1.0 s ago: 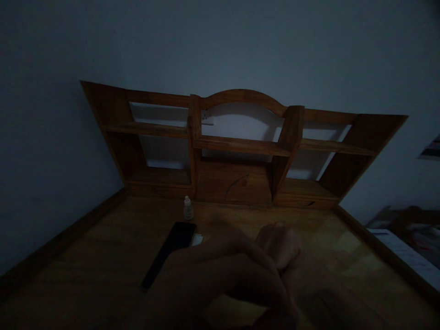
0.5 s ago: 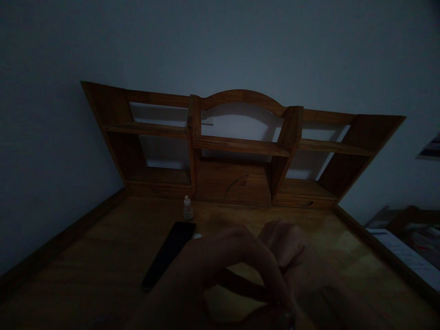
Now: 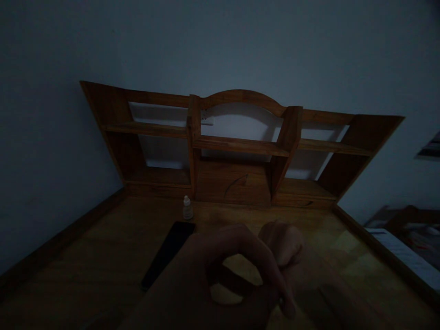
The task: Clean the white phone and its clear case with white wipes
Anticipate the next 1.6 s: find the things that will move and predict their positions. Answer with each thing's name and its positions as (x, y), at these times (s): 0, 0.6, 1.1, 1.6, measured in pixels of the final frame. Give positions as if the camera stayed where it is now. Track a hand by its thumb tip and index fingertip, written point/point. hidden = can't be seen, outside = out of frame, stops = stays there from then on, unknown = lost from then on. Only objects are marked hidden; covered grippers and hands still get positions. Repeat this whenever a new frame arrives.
left hand: (293, 289)/(291, 297) (292, 310)/(288, 296) (293, 329)/(288, 304) (289, 313)/(280, 298)

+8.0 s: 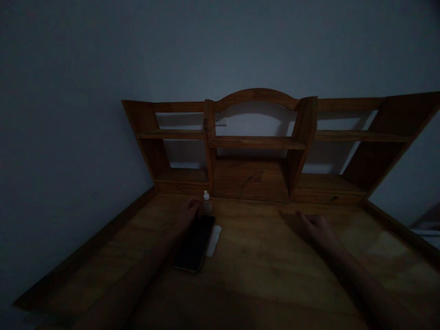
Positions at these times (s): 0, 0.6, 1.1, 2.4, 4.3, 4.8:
left hand: (201, 202)/(202, 202) (200, 199)/(201, 200) (208, 204)/(206, 198) stops

